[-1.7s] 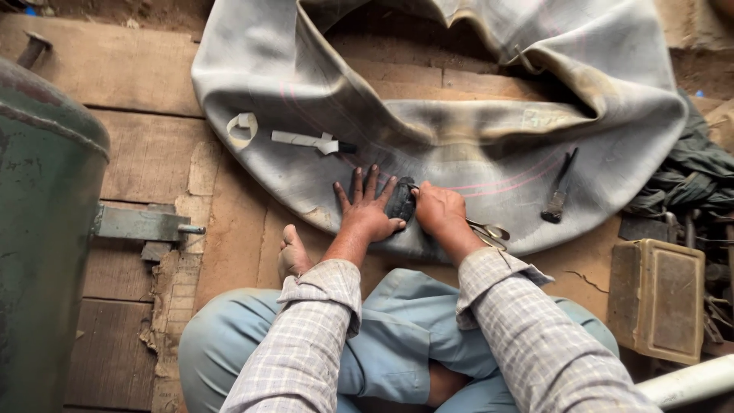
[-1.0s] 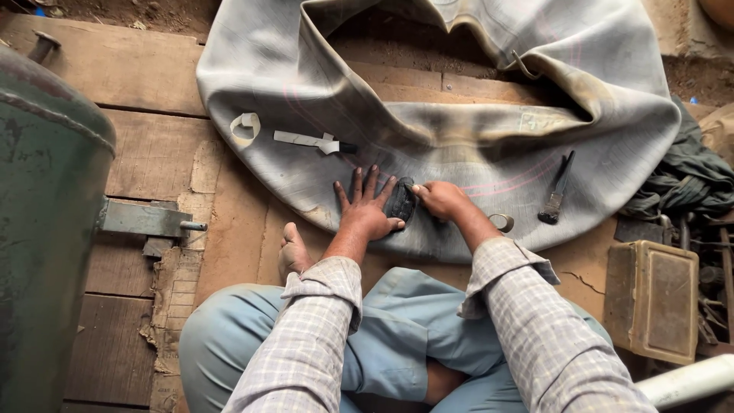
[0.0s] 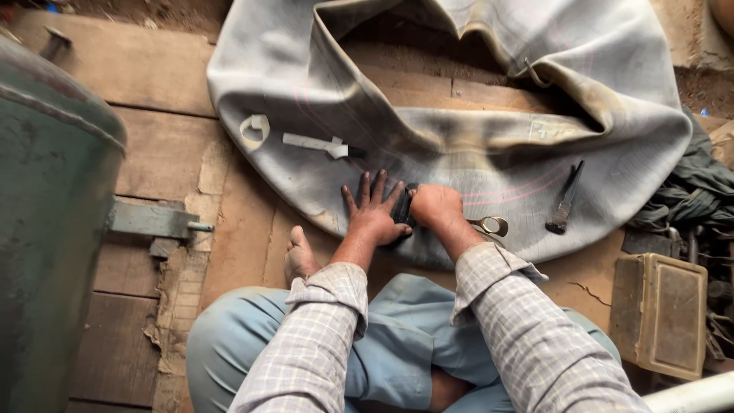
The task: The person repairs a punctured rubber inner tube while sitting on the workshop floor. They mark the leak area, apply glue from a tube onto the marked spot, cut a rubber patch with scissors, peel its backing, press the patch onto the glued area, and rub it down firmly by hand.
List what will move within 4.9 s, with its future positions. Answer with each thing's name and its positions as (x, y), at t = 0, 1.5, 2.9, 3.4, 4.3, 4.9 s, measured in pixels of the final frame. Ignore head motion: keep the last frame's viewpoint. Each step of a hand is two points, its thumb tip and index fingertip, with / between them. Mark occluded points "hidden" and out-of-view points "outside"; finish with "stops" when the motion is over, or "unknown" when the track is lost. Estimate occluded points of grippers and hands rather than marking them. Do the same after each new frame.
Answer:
brass-handled scissors: (475, 224) (474, 228) (482, 231) (486, 232) (482, 237) (489, 242)
right hand: (410, 192)/(421, 202) (421, 193)/(430, 212) (417, 193)/(426, 200) (418, 196)/(422, 196) (414, 213)/(425, 218) (426, 207)/(433, 210)

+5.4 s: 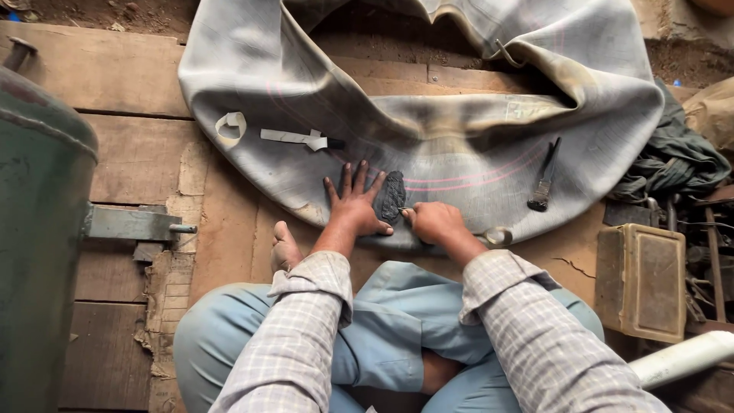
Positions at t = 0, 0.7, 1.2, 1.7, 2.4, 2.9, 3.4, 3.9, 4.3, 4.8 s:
brass-handled scissors: (475, 235) (473, 239) (469, 242) (469, 239) (468, 235) (459, 242) (457, 241) (453, 246) (464, 235) (467, 240)
left hand: (391, 236)/(382, 172) (391, 239)/(378, 173) (391, 239)/(379, 174) (391, 237)/(378, 171) (394, 242)/(381, 173) (393, 239)/(380, 172) (392, 240)/(381, 172) (390, 234)/(380, 173) (383, 218)/(376, 174) (382, 210)/(376, 175)
right hand: (404, 211)/(415, 216) (403, 216)/(414, 222) (406, 214)/(415, 220) (408, 208)/(417, 215) (406, 203)/(418, 213) (393, 219)/(407, 224) (389, 220)/(404, 226) (386, 222)/(402, 227) (401, 216)/(410, 224) (399, 222)/(407, 223)

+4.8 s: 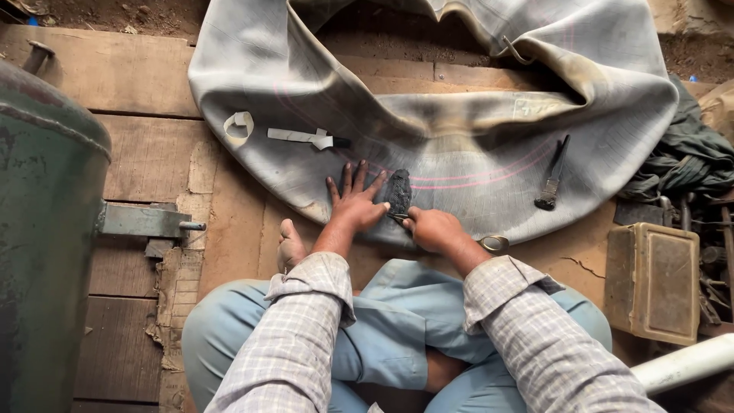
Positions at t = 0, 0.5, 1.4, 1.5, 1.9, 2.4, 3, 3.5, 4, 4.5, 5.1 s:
brass-handled scissors: (474, 239) (475, 234) (463, 233) (471, 237) (469, 234) (465, 227) (469, 217) (474, 215) (471, 219) (453, 228) (454, 248)
black rubber strip with white backing: (309, 138) (309, 138) (309, 138) (309, 138) (309, 138) (309, 138) (309, 138) (309, 138) (309, 138) (309, 138) (290, 130)
left hand: (388, 209)/(382, 173) (393, 217)/(383, 170) (388, 217)/(380, 172) (391, 218)/(381, 174) (385, 218)/(382, 171) (385, 222)/(383, 172) (384, 221)/(384, 172) (393, 215)/(383, 173) (392, 214)/(382, 172) (353, 167)/(343, 150) (314, 130)/(314, 119)
right hand: (405, 221)/(413, 221) (407, 214)/(416, 214) (405, 215)/(410, 215) (404, 217)/(412, 217) (402, 215)/(411, 215) (401, 196)/(408, 197) (406, 183)/(416, 186) (408, 181)/(417, 182) (411, 178)/(419, 181) (418, 181)/(427, 185) (432, 193)/(438, 188)

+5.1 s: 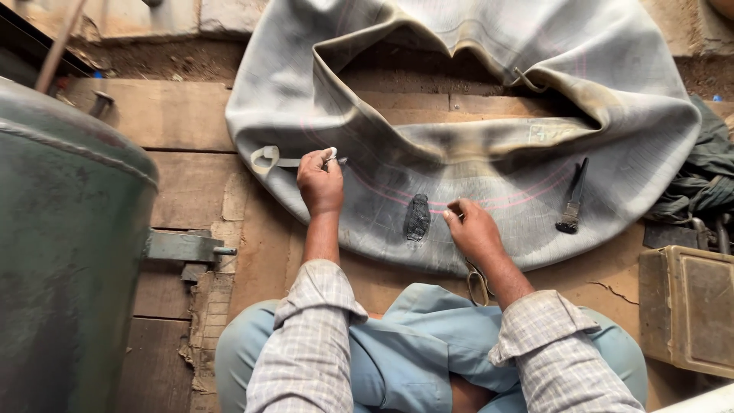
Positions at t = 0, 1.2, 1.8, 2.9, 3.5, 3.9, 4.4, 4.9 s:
black rubber strip with white backing: (312, 162) (422, 354) (425, 353) outside (706, 268) (706, 268) hidden hidden
tan lidded toolbox: (690, 307) (690, 307) (690, 307) (690, 307) (663, 303) (675, 309) (700, 316) (700, 316)
long white roll: (714, 396) (714, 396) (714, 396) (714, 396) (714, 396) (714, 396) (694, 405) outside
left hand: (333, 160)/(333, 151) (420, 330)/(431, 330) (408, 294)/(412, 296) (372, 273)/(369, 263) (377, 272)/(372, 262) (379, 274)/(374, 263) (382, 279)/(376, 267) (385, 279)/(382, 268)
right hand: (445, 213)/(451, 209) (419, 331)/(411, 326) (421, 349)/(416, 346) outside outside/(730, 296) (620, 333)/(674, 310) (664, 377)/outside outside

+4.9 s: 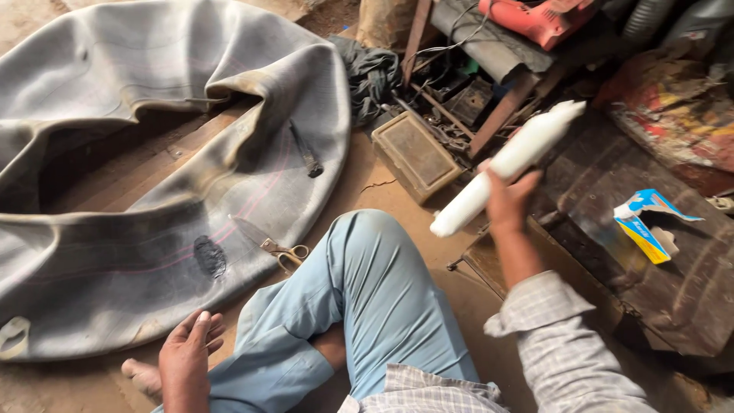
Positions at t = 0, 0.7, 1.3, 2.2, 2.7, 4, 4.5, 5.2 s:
brass-handled scissors: (270, 245) (270, 245) (270, 245) (270, 245) (274, 249) (281, 221) (278, 223) (283, 232)
black metal pincers: (305, 150) (305, 150) (307, 134) hidden hidden hidden hidden hidden
left hand: (203, 316)/(205, 310) (179, 314)/(172, 310) (199, 267)/(192, 267) (210, 274)/(186, 266) (208, 277)/(184, 265) (222, 274)/(184, 264) stops
right hand: (487, 168)/(516, 166) (458, 126)/(458, 117) (303, 148)/(317, 132) (383, 103)/(388, 101) (251, 256)/(261, 229) (230, 250)/(246, 242) stops

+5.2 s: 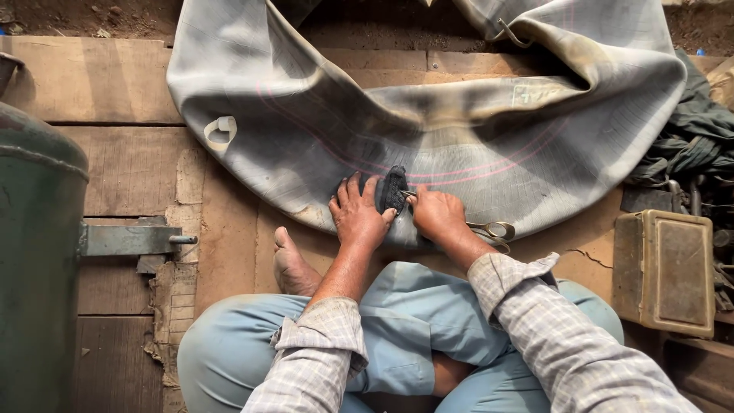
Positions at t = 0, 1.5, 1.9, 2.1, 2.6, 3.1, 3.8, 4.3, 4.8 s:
brass-handled scissors: (470, 226) (484, 225) (483, 222) (478, 227) (428, 199) (412, 178) (419, 192) (416, 193) (411, 202)
left hand: (395, 211)/(374, 175) (394, 212)/(374, 173) (396, 212)/(375, 174) (395, 213)/(374, 174) (393, 215)/(393, 183) (391, 218)/(392, 181) (393, 218)/(377, 181) stops
right hand: (409, 199)/(422, 198) (414, 204)/(422, 202) (413, 205)/(421, 209) (407, 214)/(421, 216) (441, 150)/(442, 185) (433, 130)/(433, 166) (447, 158)/(438, 188) (442, 158)/(436, 190) (434, 164)/(432, 195)

